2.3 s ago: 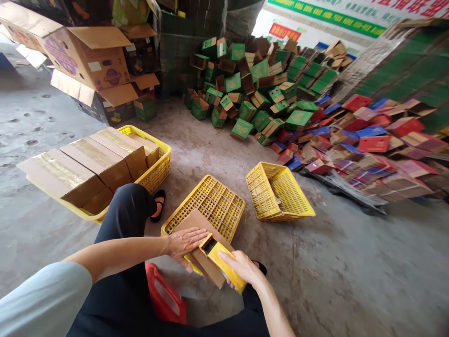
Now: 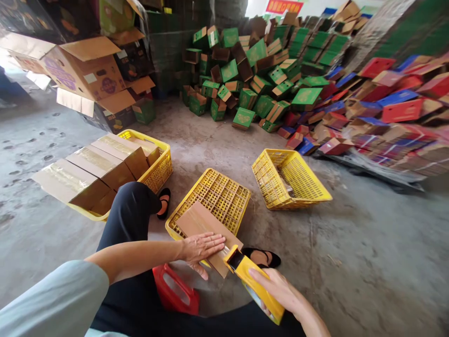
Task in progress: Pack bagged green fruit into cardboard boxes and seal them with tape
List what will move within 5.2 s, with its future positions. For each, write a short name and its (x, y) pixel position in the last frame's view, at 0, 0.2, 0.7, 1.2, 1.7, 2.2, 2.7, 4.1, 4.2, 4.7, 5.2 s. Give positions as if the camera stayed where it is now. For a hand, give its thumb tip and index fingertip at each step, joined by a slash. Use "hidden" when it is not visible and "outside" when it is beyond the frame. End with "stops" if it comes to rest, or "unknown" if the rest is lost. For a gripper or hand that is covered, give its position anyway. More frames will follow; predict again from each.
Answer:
small brown cardboard box: (208, 236) (207, 235) (204, 230) (206, 229) (206, 230) (207, 230) (209, 231) (210, 232) (210, 232) (218, 249) (199, 229)
yellow tape dispenser: (255, 284) (257, 289) (248, 286) (249, 290) (249, 294) (250, 295) (264, 320) (245, 292) (246, 291) (268, 305) (231, 249)
left hand: (208, 279)/(224, 244) (206, 276)/(223, 245) (204, 273)/(223, 244) (208, 283)/(228, 251) (208, 281)/(228, 252) (209, 291)/(232, 259) (210, 292)/(231, 262) (202, 200)/(197, 204) (201, 200)/(195, 205) (195, 209)/(201, 215) (188, 199)/(199, 195)

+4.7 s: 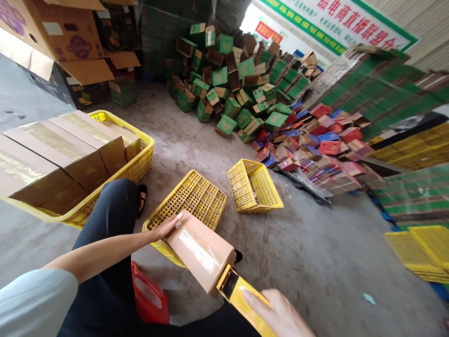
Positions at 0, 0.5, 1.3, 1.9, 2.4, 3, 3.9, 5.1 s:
small brown cardboard box: (200, 251) (189, 235) (187, 235) (187, 230) (191, 237) (193, 234) (199, 236) (200, 236)
yellow tape dispenser: (247, 301) (223, 257) (219, 258) (231, 283) (239, 293) (241, 287) (242, 293) (242, 295)
left hand: (182, 212)/(185, 217) (180, 205)/(189, 199) (187, 239)/(204, 219) (186, 238)/(201, 215) (178, 263)/(203, 229) (181, 263)/(206, 231) (189, 272)/(218, 246) (194, 282)/(221, 260)
right hand: (241, 288)/(258, 310) (217, 238)/(224, 259) (217, 241)/(222, 259) (226, 259)/(229, 277) (233, 269)/(237, 286) (239, 272)/(240, 285) (242, 276)/(240, 289) (246, 285)/(242, 289)

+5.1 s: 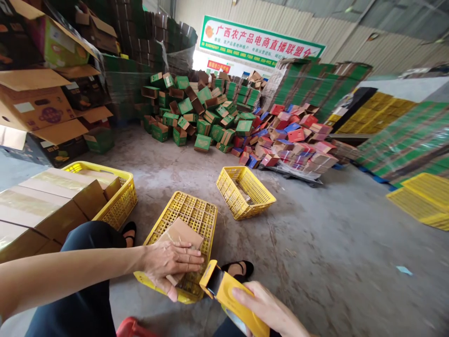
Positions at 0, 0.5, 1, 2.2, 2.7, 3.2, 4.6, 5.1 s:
small brown cardboard box: (178, 249) (180, 250) (175, 250) (178, 247) (176, 243) (179, 243) (170, 259) (173, 247)
yellow tape dispenser: (234, 300) (247, 312) (232, 305) (213, 290) (207, 295) (203, 232) stops
left hand: (177, 301)/(204, 268) (176, 303)/(203, 268) (173, 300)/(200, 269) (175, 305)/(203, 269) (173, 299)/(200, 267) (176, 295)/(202, 265) (178, 224)/(183, 212) (161, 226)/(167, 217)
right hand: (232, 284)/(236, 295) (247, 299)/(248, 310) (228, 293)/(235, 307) (204, 272)/(214, 293) (190, 277)/(200, 288) (200, 237)/(202, 235) unknown

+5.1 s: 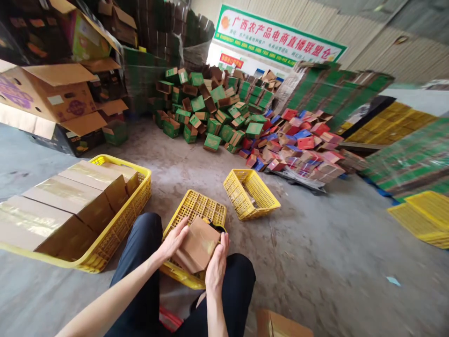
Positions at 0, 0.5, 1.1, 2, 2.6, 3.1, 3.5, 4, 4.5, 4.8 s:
left hand: (188, 226)/(190, 218) (190, 240)/(195, 226) (201, 259)/(206, 236) (202, 258)/(205, 236) (199, 242)/(196, 222) (203, 248)/(201, 225) (204, 246)/(198, 222) (203, 251)/(200, 227) (205, 284)/(207, 254) (203, 285)/(207, 254)
right hand: (218, 247)/(223, 234) (205, 241)/(218, 231) (205, 244)/(203, 230) (194, 263)/(203, 245) (205, 269)/(203, 253) (198, 248)/(206, 233) (207, 247)/(216, 233) (214, 247)/(219, 235) (198, 244)/(198, 228) (194, 243)/(196, 225)

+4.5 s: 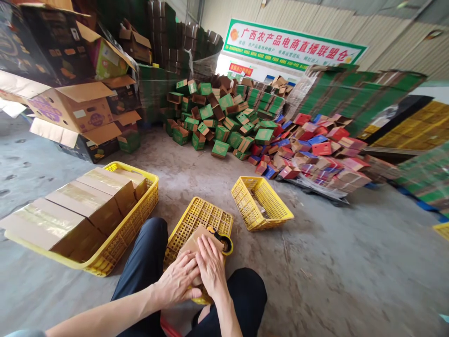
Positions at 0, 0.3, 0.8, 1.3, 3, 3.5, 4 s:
small brown cardboard box: (199, 255) (198, 255) (196, 256) (204, 254) (192, 248) (191, 245) (196, 261)
left hand: (203, 298)/(206, 265) (201, 300)/(206, 265) (199, 292)/(205, 263) (209, 270)/(210, 244) (189, 250)/(186, 228) (176, 232)/(175, 224) (181, 251)/(176, 237)
right hand: (197, 254)/(198, 237) (193, 253)/(196, 234) (196, 237)/(195, 224) (207, 271)/(210, 254) (207, 281)/(203, 269) (211, 261)/(212, 257) unknown

